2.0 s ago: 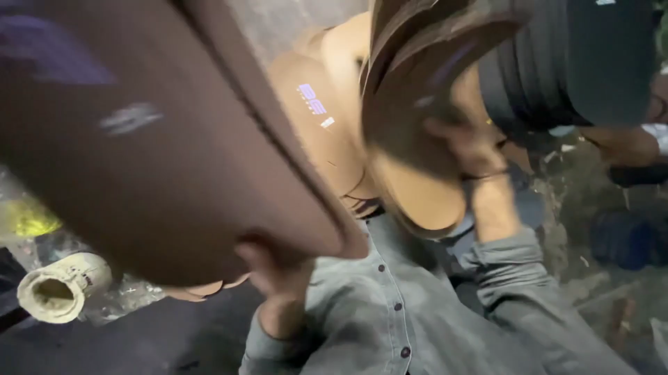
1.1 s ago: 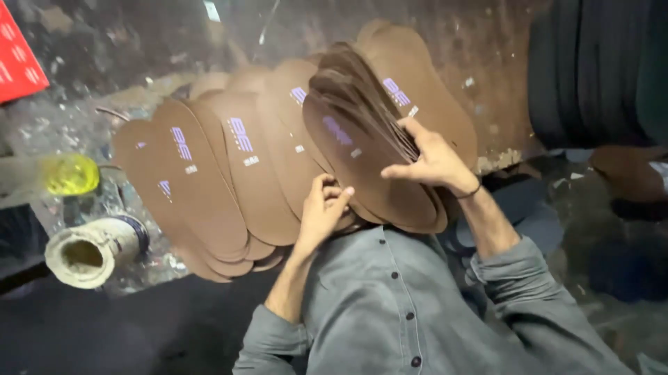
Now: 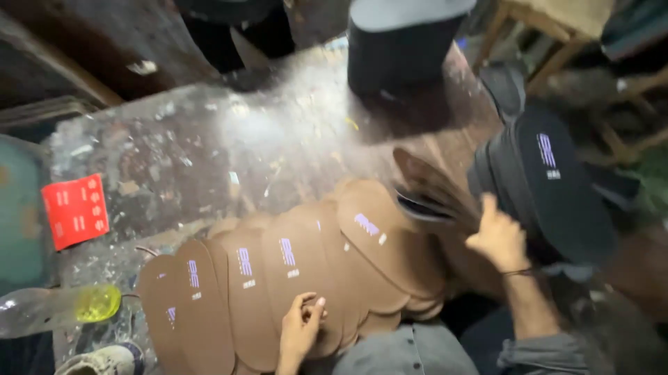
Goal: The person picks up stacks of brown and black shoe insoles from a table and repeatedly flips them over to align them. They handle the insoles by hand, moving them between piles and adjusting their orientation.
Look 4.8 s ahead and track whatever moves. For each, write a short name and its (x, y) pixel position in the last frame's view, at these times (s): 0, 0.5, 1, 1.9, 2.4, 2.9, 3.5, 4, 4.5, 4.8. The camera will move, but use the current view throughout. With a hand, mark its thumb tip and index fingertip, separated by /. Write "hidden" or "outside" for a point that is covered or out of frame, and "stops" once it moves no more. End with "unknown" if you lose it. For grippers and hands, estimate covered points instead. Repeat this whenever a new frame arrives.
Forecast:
stack of brown insoles with black backs: (454, 214) (454, 238) (448, 247) (483, 251) (476, 262) (478, 259) (471, 251) (482, 255) (484, 256) (471, 259)
left hand: (322, 301)/(319, 294) (484, 292)/(475, 247) (436, 275)/(439, 226) (500, 263)/(476, 201) (445, 244)/(464, 226) (436, 234)/(449, 229) (413, 234)/(432, 202) (445, 245)/(464, 216) (439, 242)/(460, 226) (425, 239)/(445, 228)
right hand: (472, 232)/(479, 201) (479, 247)/(480, 232) (492, 277)/(489, 249) (492, 262)/(494, 226) (509, 285)/(517, 254) (508, 299)/(509, 272) (502, 293)/(536, 275) (518, 298)/(529, 268) (523, 286)/(528, 265) (513, 303)/(516, 283)

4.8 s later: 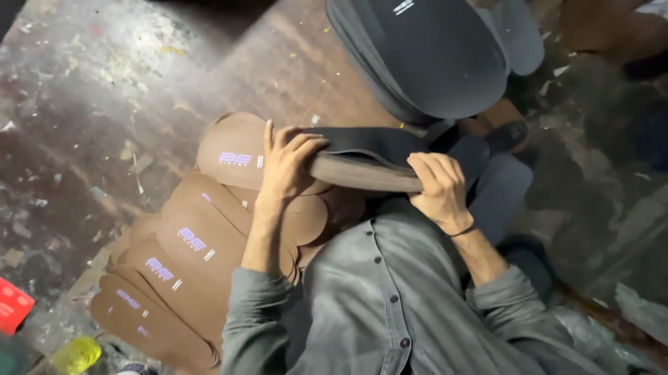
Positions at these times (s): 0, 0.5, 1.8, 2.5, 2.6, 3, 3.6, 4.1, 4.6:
stack of brown insoles with black backs: (360, 161) (363, 159) (359, 164) (350, 157) (346, 154) (347, 158) (354, 162) (378, 159) (371, 176)
left hand: (307, 164)/(319, 143) (315, 172)/(290, 113) (334, 179)/(332, 138) (338, 189)/(347, 170) (336, 190)/(342, 171) (341, 190)/(343, 175) (346, 166)/(355, 139) (355, 157)/(362, 141) (325, 183)/(294, 131)
right hand: (417, 183)/(411, 165) (406, 191)/(432, 148) (403, 189)/(394, 155) (398, 139)/(388, 123) (396, 148)/(388, 136) (383, 169)/(379, 143) (386, 192)/(379, 158) (414, 174)/(411, 144) (421, 189)/(439, 160)

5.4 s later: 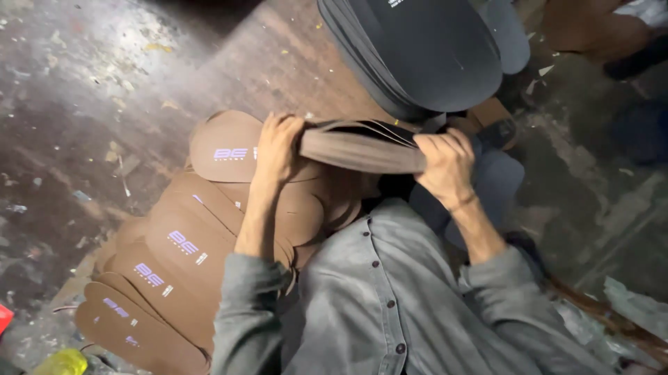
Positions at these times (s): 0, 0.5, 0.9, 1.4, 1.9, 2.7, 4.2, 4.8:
stack of brown insoles with black backs: (363, 148) (362, 155) (346, 151) (294, 90) (328, 80) (321, 101) stops
stack of brown insoles with black backs: hidden hidden (261, 149) (261, 149) (261, 149) (261, 149) (310, 212) (258, 181)
left hand: (303, 143)/(305, 117) (312, 154)/(298, 107) (313, 177)/(294, 144) (313, 133)/(299, 132) (348, 121)/(343, 140) (222, 315)/(221, 304) (276, 260)/(255, 234) (278, 262)/(260, 234)
right hand: (417, 159)/(413, 133) (413, 163)/(425, 134) (391, 164)/(414, 139) (369, 143)/(386, 114) (383, 201)/(387, 190) (254, 194)/(250, 184) (329, 203)/(317, 165) (300, 195)/(292, 163)

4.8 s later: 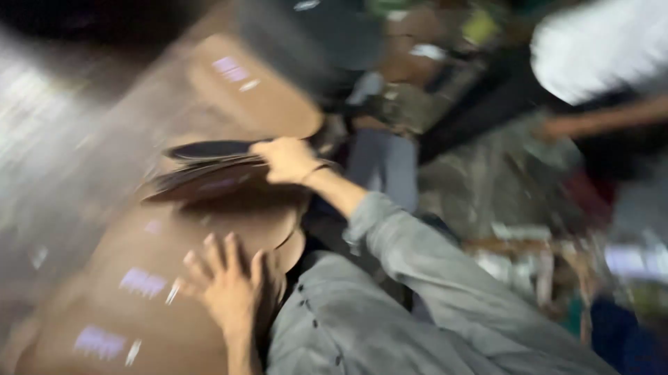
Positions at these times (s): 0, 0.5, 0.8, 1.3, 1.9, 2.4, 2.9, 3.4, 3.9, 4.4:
stack of brown insoles with black backs: (224, 172) (256, 188) (266, 200) (240, 170) (270, 167) (292, 178) (297, 175) (308, 154) (300, 152) (289, 160)
left hand: (265, 255)/(236, 235) (285, 219)/(262, 183) (263, 207)/(259, 151) (231, 210)/(216, 191) (258, 182)/(257, 149) (280, 194)/(264, 161) (273, 186)/(265, 165) (274, 186)/(243, 144) (273, 179)/(265, 147) (243, 188)/(238, 161)
right hand: (271, 170)/(256, 141) (282, 201)/(272, 187) (284, 198)/(288, 195) (298, 214)/(289, 158) (318, 166)/(307, 143) (339, 154)/(331, 136) (339, 145)/(345, 143) (346, 154)/(347, 123) (341, 150)/(331, 122) (336, 152)/(330, 137)

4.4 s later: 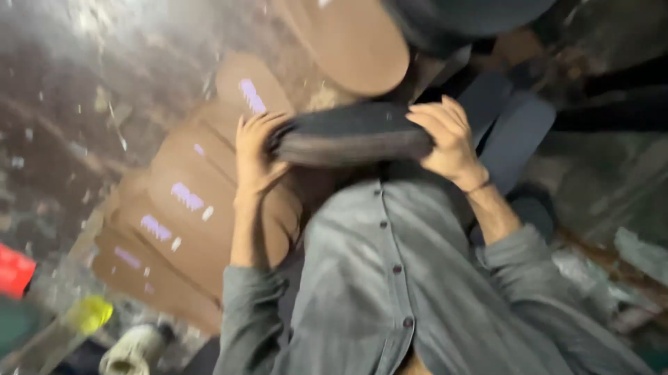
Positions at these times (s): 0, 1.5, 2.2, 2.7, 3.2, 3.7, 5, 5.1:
stack of brown insoles with black backs: (353, 135) (357, 158) (354, 143) (356, 124) (366, 162) (342, 50) (349, 54) (349, 54)
stack of brown insoles with black backs: hidden hidden hidden hidden hidden (275, 150) (272, 163) (266, 179)
left hand: (291, 155)/(290, 128) (318, 173)/(299, 147) (309, 151)/(309, 129) (328, 177)/(292, 121) (314, 177)/(303, 154) (375, 85)/(352, 87) (236, 264)/(206, 265) (243, 256)/(210, 252)
right hand: (412, 145)/(409, 126) (425, 165)/(413, 111) (410, 145)/(406, 130) (391, 165)/(419, 124) (431, 154)/(429, 130) unknown

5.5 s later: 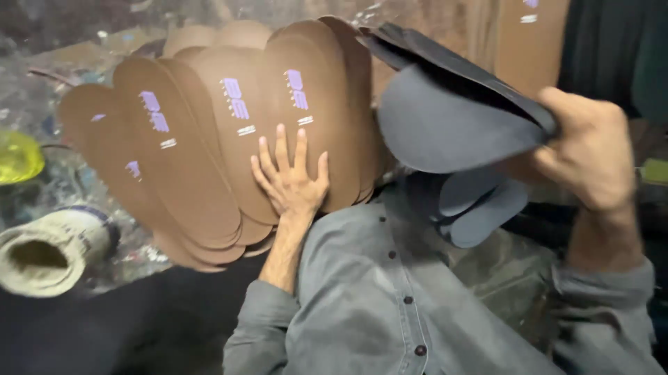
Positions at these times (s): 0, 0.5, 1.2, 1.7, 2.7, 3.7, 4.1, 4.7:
stack of brown insoles with black backs: (464, 109) (450, 107) (444, 111) (418, 120) (479, 108) (487, 136) (465, 144) (481, 128)
left hand: (323, 152)/(301, 128) (322, 158)/(298, 130) (323, 161)/(298, 133) (343, 162)/(314, 134) (421, 122)/(440, 108) (402, 158)/(426, 123) (409, 134)/(393, 85) (420, 130)/(425, 99)
right hand: (510, 136)/(514, 113) (475, 128)/(483, 96) (453, 134)/(471, 118) (472, 140)/(478, 113) (500, 169)/(577, 136) (501, 161)/(500, 137) (499, 155)/(523, 138) (499, 154)/(523, 133)

